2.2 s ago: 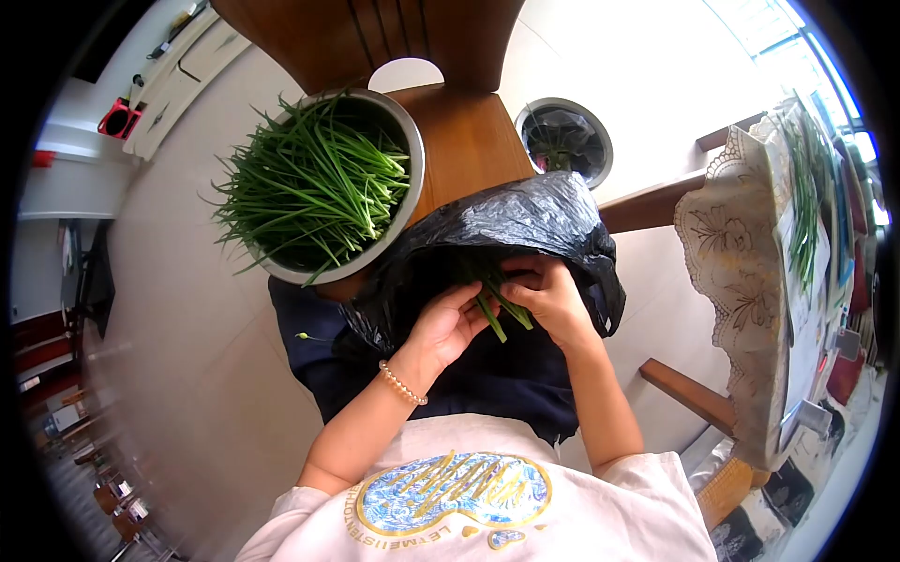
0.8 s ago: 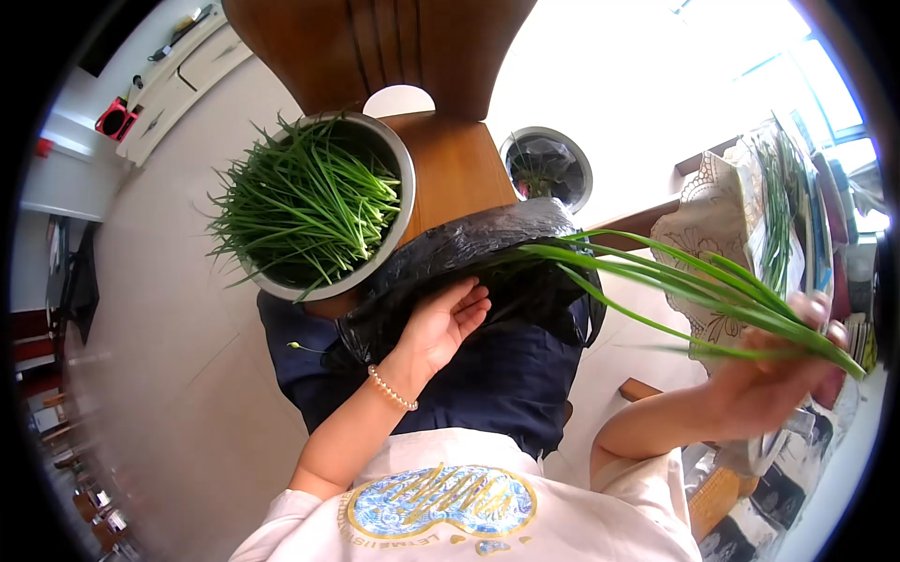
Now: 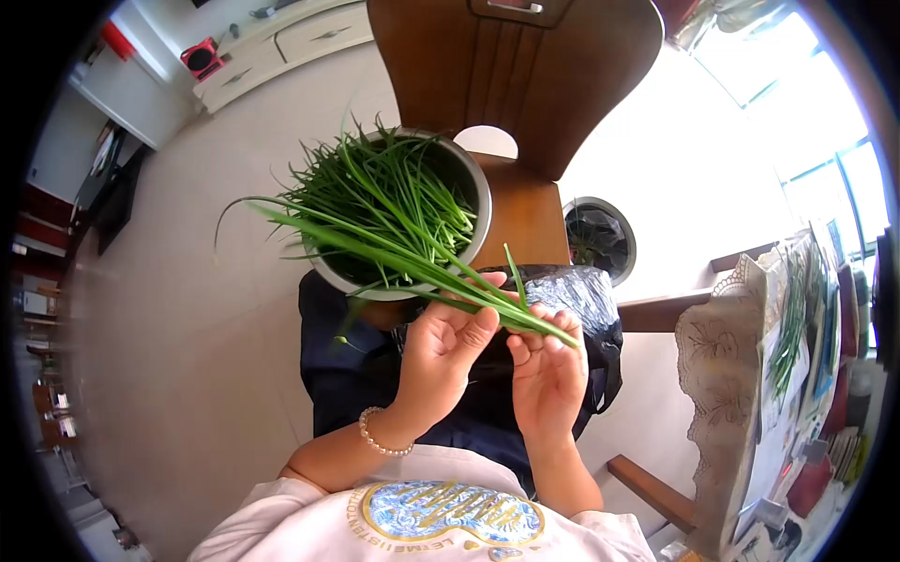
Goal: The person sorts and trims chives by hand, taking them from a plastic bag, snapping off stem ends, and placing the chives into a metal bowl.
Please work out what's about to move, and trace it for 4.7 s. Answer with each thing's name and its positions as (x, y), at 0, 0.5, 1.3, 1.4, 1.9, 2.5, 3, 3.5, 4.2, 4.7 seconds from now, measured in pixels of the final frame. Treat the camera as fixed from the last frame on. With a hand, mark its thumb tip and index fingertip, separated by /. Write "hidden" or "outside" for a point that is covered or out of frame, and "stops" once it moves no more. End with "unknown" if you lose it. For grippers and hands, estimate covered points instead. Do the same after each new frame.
bunch of chive leaves: (422, 267) (441, 240) (453, 240) (461, 240) (485, 243) (472, 238) (566, 247) (418, 183) hidden hidden
chive flower stalk: hidden hidden hidden hidden (456, 208) (430, 209) (358, 219) (343, 251) (352, 294) (369, 257)
left hand: (494, 313)/(503, 283) (475, 301)/(485, 273) (487, 312)/(482, 299) (481, 311)/(479, 297) (476, 298)/(476, 286) (478, 312)/(469, 312) (433, 306)/(432, 313) (424, 337)/(425, 339) (356, 280)/(377, 283) (364, 240)/(386, 241)
right hand: (554, 340)/(559, 324) (506, 338)/(500, 315) (498, 335)/(531, 308) (508, 331)/(539, 316) (492, 335)/(472, 325) (484, 339)/(471, 334) (536, 298)/(529, 305) (467, 244)/(482, 218) (438, 385)/(446, 383) (445, 420)/(455, 415)

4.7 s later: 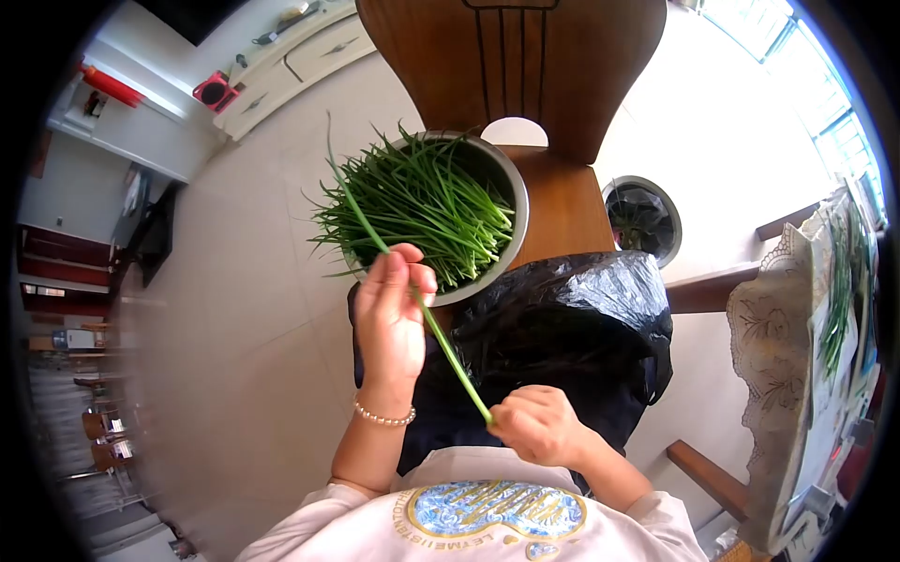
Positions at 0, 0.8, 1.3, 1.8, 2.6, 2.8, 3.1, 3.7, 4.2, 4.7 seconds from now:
black plastic bag: (562, 320) (562, 320) (562, 320) (562, 320) (562, 320) (562, 320) (562, 320) (562, 320) (576, 295) (576, 307)
chive flower stalk: (401, 274) (391, 278) (378, 269) (368, 273) (416, 265) (484, 204) (846, 286) hidden hidden hidden
left hand: (393, 258)/(416, 255) (375, 267)/(399, 256) (366, 269)/(410, 261) (357, 266)/(383, 254) (464, 317)/(502, 314) (552, 334)/(573, 332) (553, 364)/(563, 334) (551, 354)/(540, 316) (561, 322)/(548, 264) (576, 356)/(572, 345)
right hand: (491, 427)/(499, 422) (474, 391)/(501, 396) (493, 396)/(487, 419) (511, 393)/(496, 390) (720, 238)/(697, 230) (541, 372)/(534, 356) (820, 308)/(810, 298) (581, 372)/(586, 352) (635, 298)/(642, 292) (617, 332)/(620, 320)

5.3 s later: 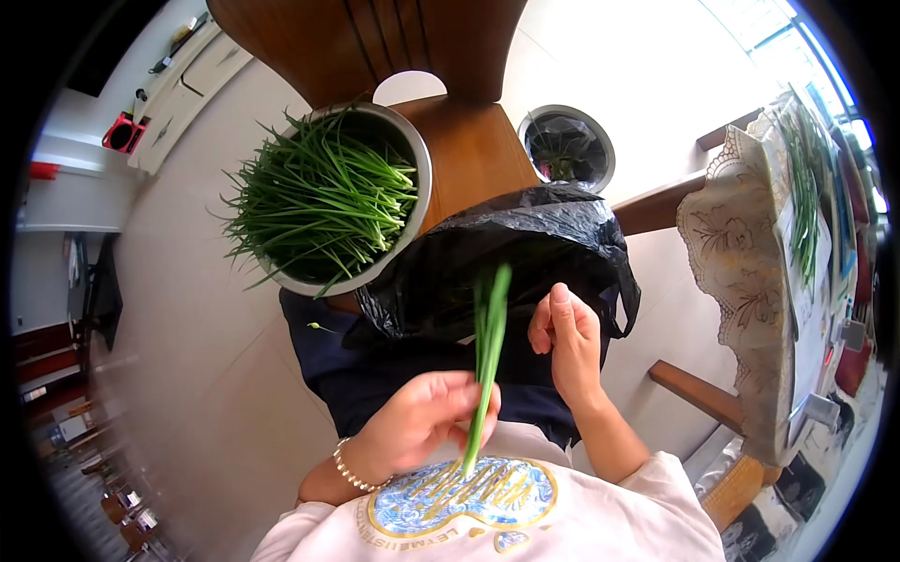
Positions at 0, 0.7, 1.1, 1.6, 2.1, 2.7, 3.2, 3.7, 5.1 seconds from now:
bunch of chive leaves: (488, 351) (457, 361) (443, 297) (411, 271) (400, 276) (326, 197) (329, 212) (378, 205) (443, 130)
left hand: (473, 381)/(496, 402) (357, 441)/(359, 422) (388, 396)/(393, 378) (385, 369)/(396, 372) (358, 387)/(396, 350) (350, 297)/(383, 297) (369, 300)/(360, 279) (361, 285)/(363, 285) (239, 346)/(251, 333)
right hand: (561, 288)/(543, 327) (453, 377)/(425, 377) (432, 325)/(432, 323) (471, 212)/(474, 222) (494, 157)/(495, 176) (392, 322)/(390, 304) (385, 334)/(380, 331) (392, 323)/(385, 328) (417, 227)/(413, 244)

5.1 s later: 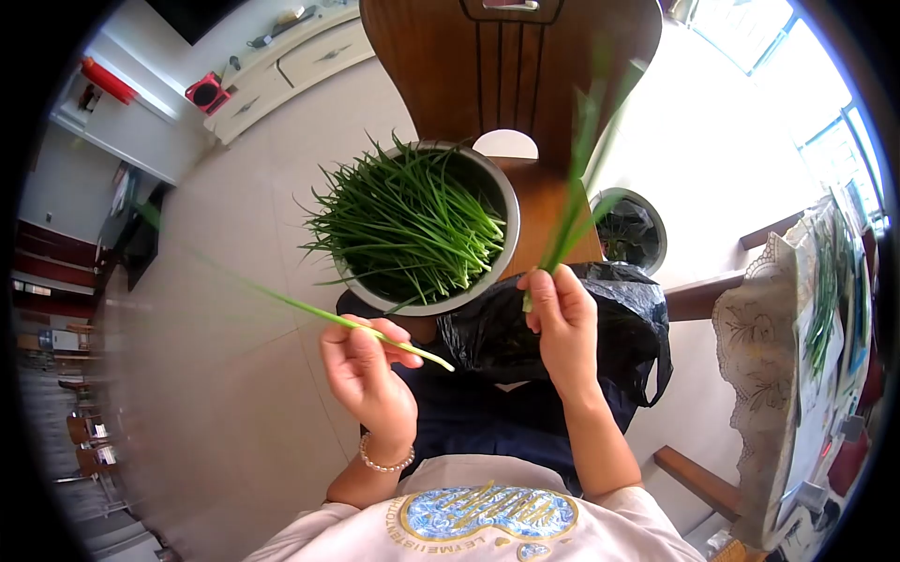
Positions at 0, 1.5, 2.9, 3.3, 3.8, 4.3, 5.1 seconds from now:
chive flower stalk: (330, 318) (393, 284) (459, 289) (688, 277) (834, 300) hidden hidden
left hand: (358, 330)/(370, 322) (398, 306)/(412, 303) (497, 340)/(497, 334) (541, 347)/(540, 336) (496, 340)/(499, 337) (540, 380)/(535, 352) (565, 389)/(563, 366)
right hand: (536, 274)/(526, 287) (475, 437)/(480, 428) (672, 264)/(677, 253) (681, 325)/(673, 321) (808, 331)/(819, 327) (568, 353)/(573, 349) (612, 337)/(611, 327)

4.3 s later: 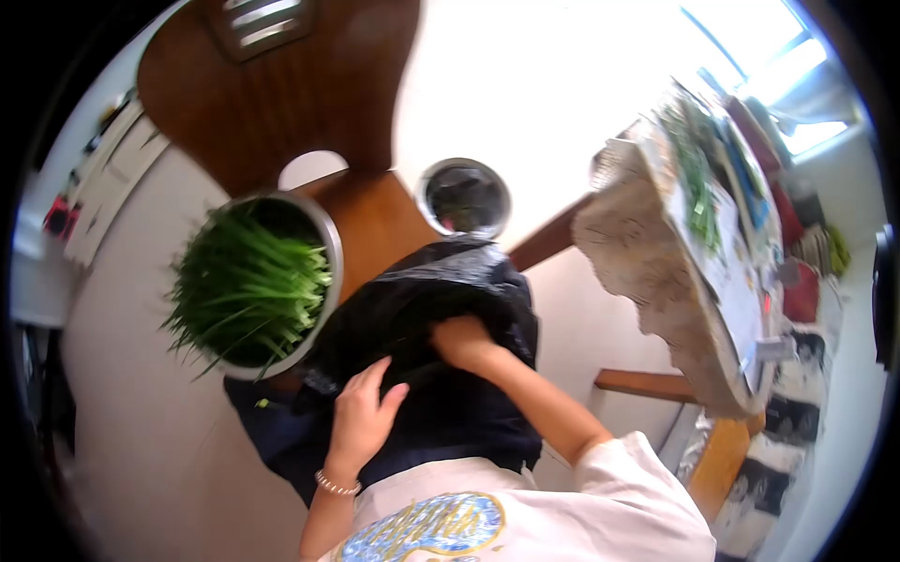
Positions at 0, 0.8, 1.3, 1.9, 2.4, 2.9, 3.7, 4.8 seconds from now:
bunch of chive leaves: hidden hidden (384, 362) (397, 424) (336, 427) (262, 311) (262, 304) (262, 318)
left hand: (403, 387)/(388, 362) (429, 386)/(420, 364) (372, 381)/(391, 390) (379, 437)/(398, 451) (302, 520)/(305, 502) (302, 392)/(301, 376) (299, 383)/(302, 371) (290, 371)/(296, 360)
right hand: (436, 343)/(441, 336) (460, 314)/(455, 304) (402, 416)/(385, 391) (412, 367)/(403, 357) (336, 419)/(322, 372) (313, 356)/(306, 334) (299, 359)/(296, 353) (294, 356)/(297, 327)

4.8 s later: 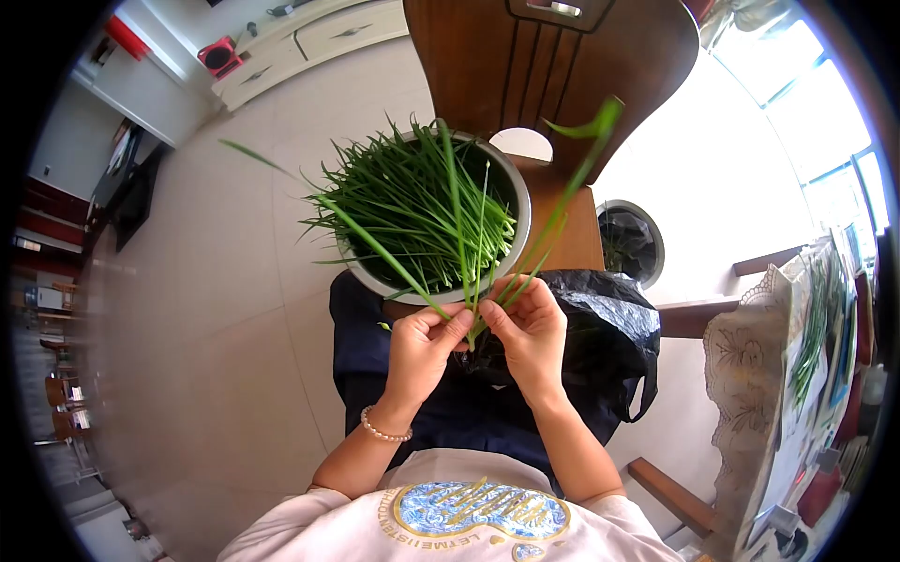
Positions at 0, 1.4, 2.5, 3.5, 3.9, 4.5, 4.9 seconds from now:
bunch of chive leaves: (468, 253) (440, 256) hidden hidden hidden hidden hidden
left hand: (468, 315)/(474, 308) (479, 316)/(477, 313) (492, 321)/(493, 307) (520, 371)/(519, 360) (419, 250)/(410, 212) (411, 257)/(410, 230) (413, 252)/(410, 230)
right hand: (484, 305)/(498, 281) (479, 292)/(484, 289) (616, 315)/(610, 300) (808, 311)/(819, 297) (435, 209)/(420, 208) (426, 201)/(423, 195) (432, 197)/(432, 188)

